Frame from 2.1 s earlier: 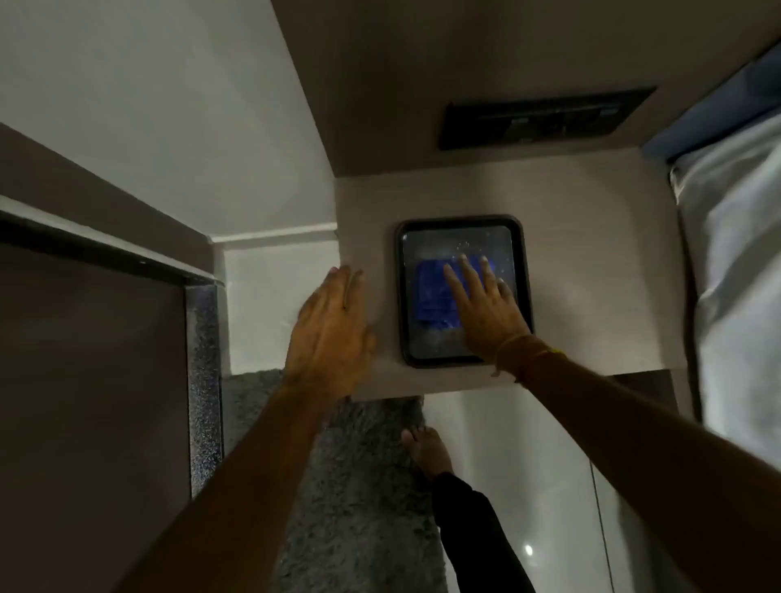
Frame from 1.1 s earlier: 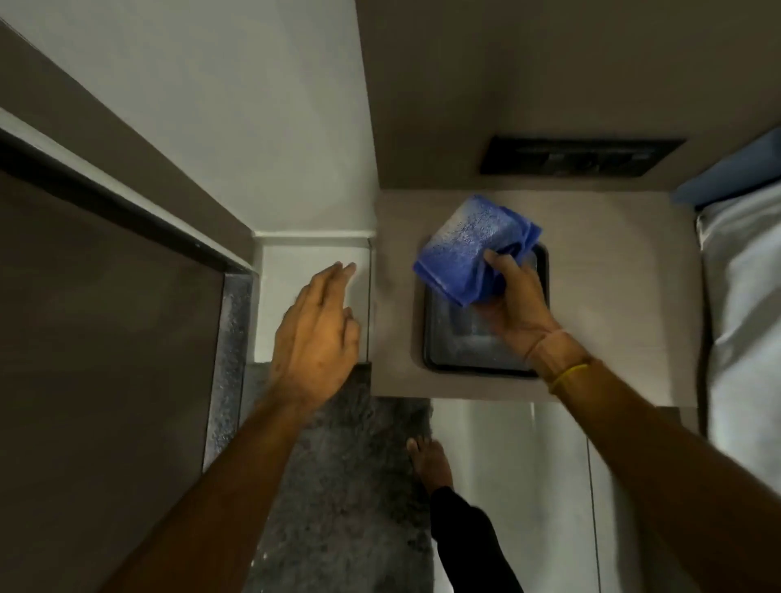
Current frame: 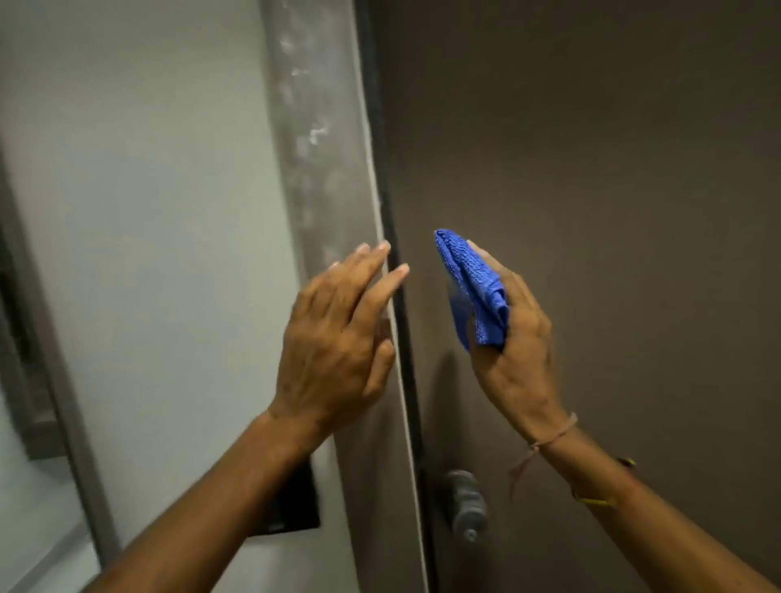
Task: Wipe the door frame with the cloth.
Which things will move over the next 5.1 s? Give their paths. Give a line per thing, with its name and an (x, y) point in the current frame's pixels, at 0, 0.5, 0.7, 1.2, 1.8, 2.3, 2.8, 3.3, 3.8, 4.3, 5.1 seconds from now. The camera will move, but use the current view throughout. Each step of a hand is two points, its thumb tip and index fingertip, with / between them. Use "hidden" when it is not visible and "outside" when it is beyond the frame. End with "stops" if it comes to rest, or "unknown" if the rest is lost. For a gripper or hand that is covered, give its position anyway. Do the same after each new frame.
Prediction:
folded blue cloth: (473, 289) (363, 278) (352, 301) (351, 293) (337, 221) (324, 146) (333, 198) (343, 134) (343, 118) (333, 44) (336, 63)
left hand: (380, 329)/(393, 261) (248, 243)/(216, 183) (250, 244)/(215, 182) (253, 246)/(215, 182) (232, 171)/(188, 106) (245, 165)/(216, 104) (245, 168)/(216, 108) (249, 175)/(212, 108) (249, 176)/(212, 110) (249, 179)/(213, 114) (250, 177)/(217, 115)
right hand: (467, 307)/(469, 247) (354, 287)/(355, 222) (336, 342)/(317, 270) (291, 323)/(308, 268) (283, 251)/(291, 172) (270, 181)/(280, 98) (267, 211)/(313, 151) (303, 137)/(326, 72) (304, 125)/(322, 57) (287, 51)/outside (264, 67)/outside

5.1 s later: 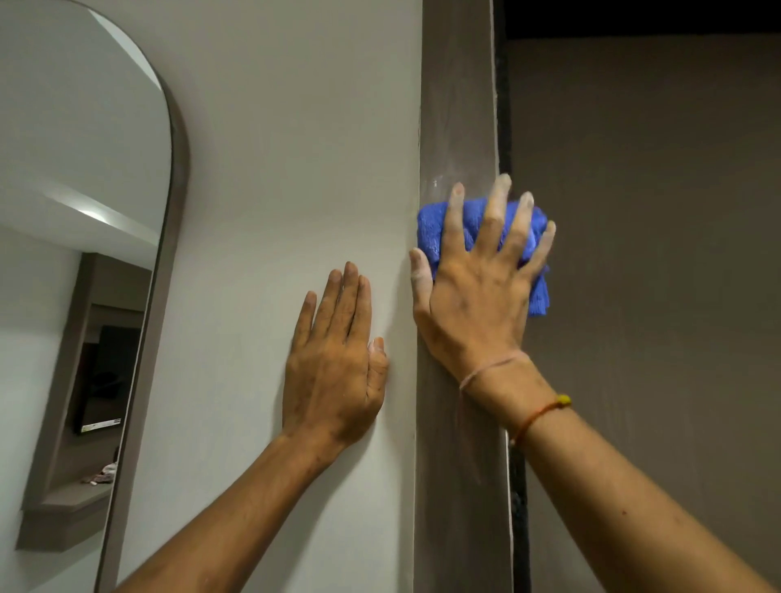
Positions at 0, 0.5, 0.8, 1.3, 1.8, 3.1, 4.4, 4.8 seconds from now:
folded blue cloth: (483, 252) (467, 248) (467, 198) (477, 283) (493, 322) (482, 348) (482, 269) (485, 331)
left hand: (378, 337)/(359, 278) (380, 318)/(358, 261) (380, 323)/(360, 264) (381, 324)/(360, 265) (378, 326)/(358, 264) (395, 290)/(376, 230) (393, 295)/(375, 236) (389, 301)/(375, 243)
right hand: (416, 249)/(462, 188) (398, 253)/(437, 191) (405, 184)/(438, 139) (425, 271)/(454, 220) (446, 312)/(476, 260) (432, 348)/(458, 292) (425, 264)/(448, 213) (434, 332)/(457, 277)

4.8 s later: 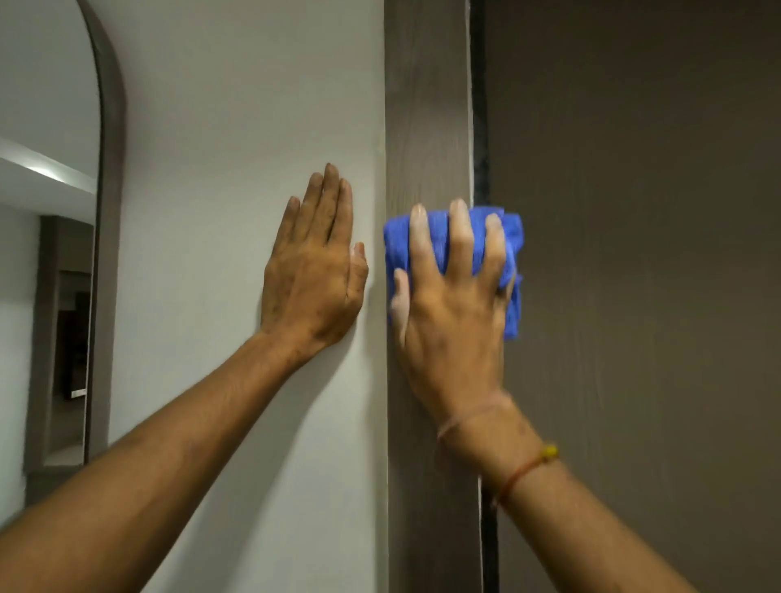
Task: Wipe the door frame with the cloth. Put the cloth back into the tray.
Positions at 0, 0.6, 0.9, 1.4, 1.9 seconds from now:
folded blue cloth: (454, 269) (543, 467) outside hidden hidden
left hand: (356, 243)/(339, 181) (460, 377)/(448, 344) outside unknown
right hand: (402, 272)/(425, 213) (553, 464)/(561, 397) outside unknown

